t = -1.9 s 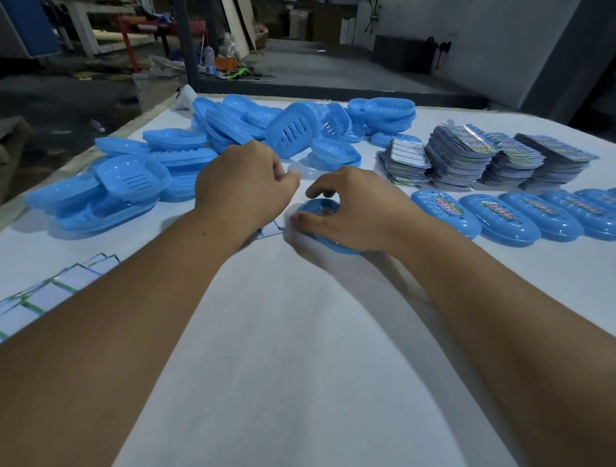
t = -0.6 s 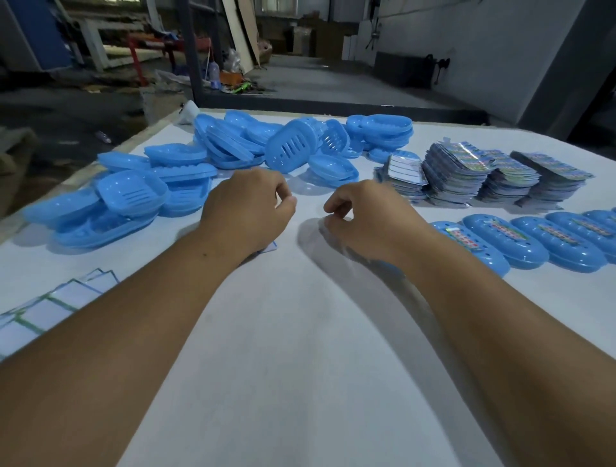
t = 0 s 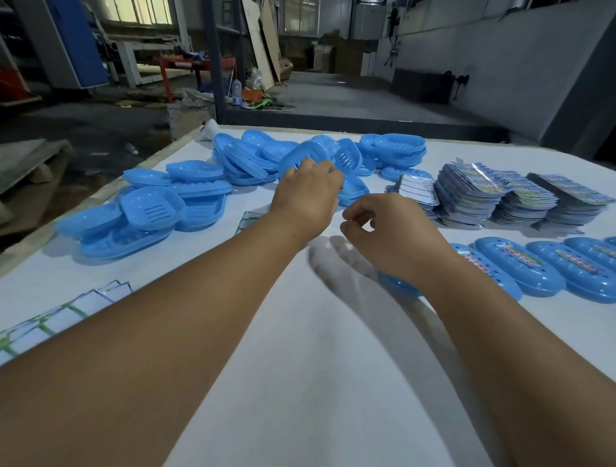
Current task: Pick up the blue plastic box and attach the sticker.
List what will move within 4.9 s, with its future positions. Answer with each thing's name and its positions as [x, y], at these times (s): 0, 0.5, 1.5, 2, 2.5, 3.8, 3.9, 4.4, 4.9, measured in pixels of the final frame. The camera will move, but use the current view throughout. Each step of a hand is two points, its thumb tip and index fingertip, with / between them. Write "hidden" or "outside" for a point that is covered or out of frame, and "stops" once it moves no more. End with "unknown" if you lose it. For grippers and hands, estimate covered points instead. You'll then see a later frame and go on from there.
blue plastic soap box: [303, 158] [339, 184] [331, 246] [332, 249] [332, 249] [327, 249] stops
empty white sticker backing sheet: [418, 188] [418, 188] [418, 188] [413, 185] [411, 185] [244, 236] [241, 237] [246, 244] hidden
left hand: [331, 188]/[337, 176] [329, 167]/[324, 171] [327, 237]/[330, 223] [328, 234]/[331, 227] [330, 234]/[331, 227] [232, 229]/[217, 229] [220, 236]/[210, 233] [253, 216]/[233, 212] [291, 186]/[293, 220]
right hand: [347, 221]/[344, 216] [347, 209]/[364, 177] [319, 257]/[332, 225] [421, 214]/[421, 215] [431, 206]/[425, 213] [409, 202]/[408, 196] [422, 215]/[416, 213] [436, 205]/[432, 210] [383, 171]/[382, 170]

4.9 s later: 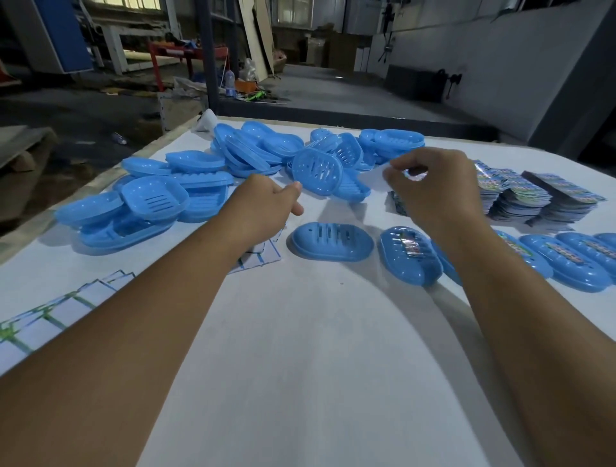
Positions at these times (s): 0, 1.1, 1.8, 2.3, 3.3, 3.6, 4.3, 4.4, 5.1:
colourful sticker sheet: [414, 175] [337, 208] [345, 217] [353, 227] [328, 227] [327, 228] [325, 208] [322, 204] [313, 202]
small printed sticker: hidden [334, 178] [339, 187] hidden hidden hidden [343, 175] [344, 173] [351, 173]
left hand: [297, 179]/[298, 213] [313, 178]/[317, 192] [322, 185]/[322, 198] [332, 186]/[335, 194] [336, 193]/[332, 189] [329, 184]/[330, 189] [313, 175]/[320, 185] [308, 175]/[316, 185] [295, 176]/[302, 182]
right hand: [388, 165]/[387, 164] [350, 181]/[360, 163] [344, 188]/[358, 181] [338, 190]/[336, 200] [341, 183]/[334, 196] [343, 182]/[333, 199] [359, 177]/[346, 193] [362, 177]/[349, 189] [371, 177]/[363, 183]

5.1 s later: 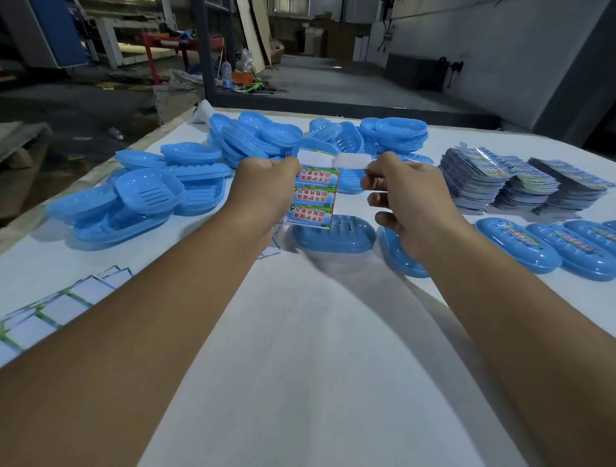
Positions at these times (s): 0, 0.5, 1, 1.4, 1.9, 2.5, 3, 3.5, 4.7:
colourful sticker sheet: [313, 190] [260, 221] [244, 241] stops
small printed sticker: [352, 161] [347, 165] [329, 183] [330, 192] [328, 189] [327, 185] [334, 203] [334, 220] [333, 223]
left hand: [295, 166]/[301, 172] [269, 180]/[249, 196] [298, 164]/[295, 203] [314, 193]/[308, 205] [312, 190]/[304, 200] [310, 163]/[295, 192] [329, 195]/[316, 213] [333, 216]/[311, 228] [325, 213]/[304, 224]
right hand: [373, 165]/[365, 172] [362, 165]/[357, 178] [343, 165]/[371, 195] [344, 164]/[377, 192] [346, 163]/[372, 187] [342, 174]/[348, 200] [341, 198]/[360, 214] [336, 215]/[355, 230] [334, 216]/[360, 227]

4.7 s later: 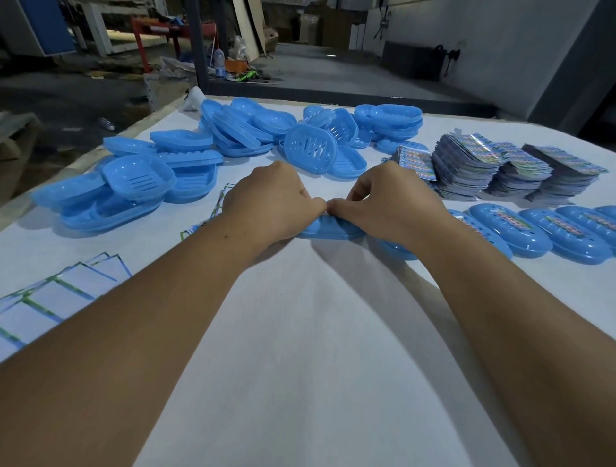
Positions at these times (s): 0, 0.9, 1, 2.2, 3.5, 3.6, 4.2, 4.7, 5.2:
blue plastic soap box: [329, 223] [334, 232] [341, 235] [413, 245] stops
blue plastic soap box: [310, 148] [310, 148] [310, 148] [310, 148] [313, 140] [319, 143] [330, 173] [331, 210] [334, 212]
colourful sticker sheet: [233, 220] [233, 220] [233, 220] [233, 220] [233, 220] [233, 220] [233, 220] [224, 229] [279, 185]
small printed sticker: [327, 209] [333, 219] [339, 219] hidden hidden hidden hidden hidden hidden
left hand: [319, 200]/[298, 210] [301, 161]/[284, 179] [304, 165]/[286, 182] [265, 164]/[253, 180] [336, 156]/[328, 156] [328, 149]/[323, 150] [286, 152]/[286, 171] [263, 217]/[248, 186] [291, 152]/[280, 131]
right hand: [328, 202]/[354, 213] [304, 227]/[308, 185] [306, 224]/[314, 186] [356, 202]/[346, 189] [363, 162]/[356, 158] [366, 161]/[358, 151] [318, 191]/[324, 151] [324, 220]/[328, 185] [318, 176]/[328, 153]

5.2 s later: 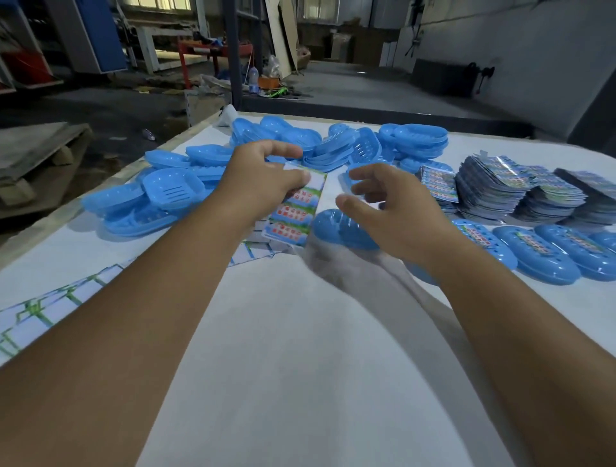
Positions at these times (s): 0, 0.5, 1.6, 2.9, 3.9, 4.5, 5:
colourful sticker sheet: [295, 207] [346, 195] [349, 196] [357, 174] [352, 186] [327, 191] [277, 221]
small printed sticker: hidden [344, 182] [344, 183] [354, 183] [348, 190] [358, 193] [360, 197]
left hand: [311, 171]/[302, 151] [319, 173]/[316, 152] [333, 178]/[323, 153] [331, 175]/[319, 143] [344, 186]/[333, 154] [304, 187]/[299, 169] [265, 190]/[251, 183]
right hand: [336, 195]/[348, 173] [361, 184]/[365, 165] [363, 181]/[369, 162] [354, 189]/[365, 172] [351, 190]/[355, 208] [374, 188]/[374, 209] [375, 190]/[376, 209]

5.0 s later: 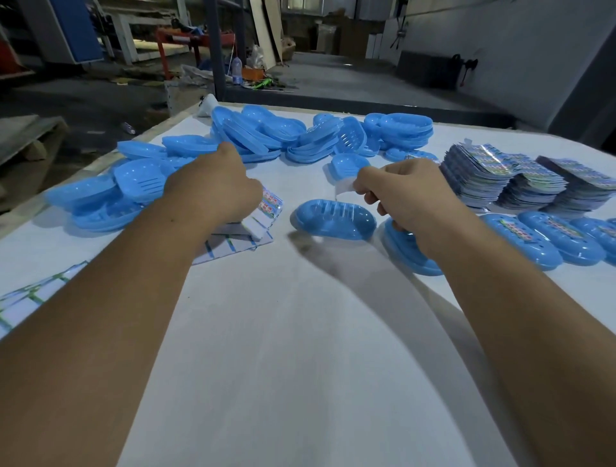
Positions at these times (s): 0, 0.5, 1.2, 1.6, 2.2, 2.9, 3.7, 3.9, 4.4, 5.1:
blue plastic soap box: [334, 220] [334, 220] [334, 220] [334, 220] [337, 222] [337, 222] [338, 222] [335, 221] [348, 244] [407, 248]
colourful sticker sheet: [260, 212] hidden hidden hidden [225, 209] stops
small printed sticker: [346, 186] [338, 191] [333, 181] [341, 187] [335, 207] [337, 210] [337, 209] [340, 212] [347, 223] hidden
left hand: [247, 180]/[232, 173] [340, 185]/[338, 191] [324, 163]/[318, 179] [330, 178]/[327, 186] [326, 204]/[318, 211] [326, 200]/[313, 213] [336, 192]/[317, 178] [324, 174]/[312, 169] [320, 171]/[312, 172] [322, 178]/[314, 179]
right hand: [360, 178]/[362, 198] [340, 188]/[364, 204] [349, 178]/[363, 198] [361, 178]/[374, 200] [349, 203]/[380, 217] [347, 201]/[375, 220] [336, 203]/[360, 193] [326, 203]/[333, 183] [314, 226]/[329, 195] [377, 227]/[363, 191]

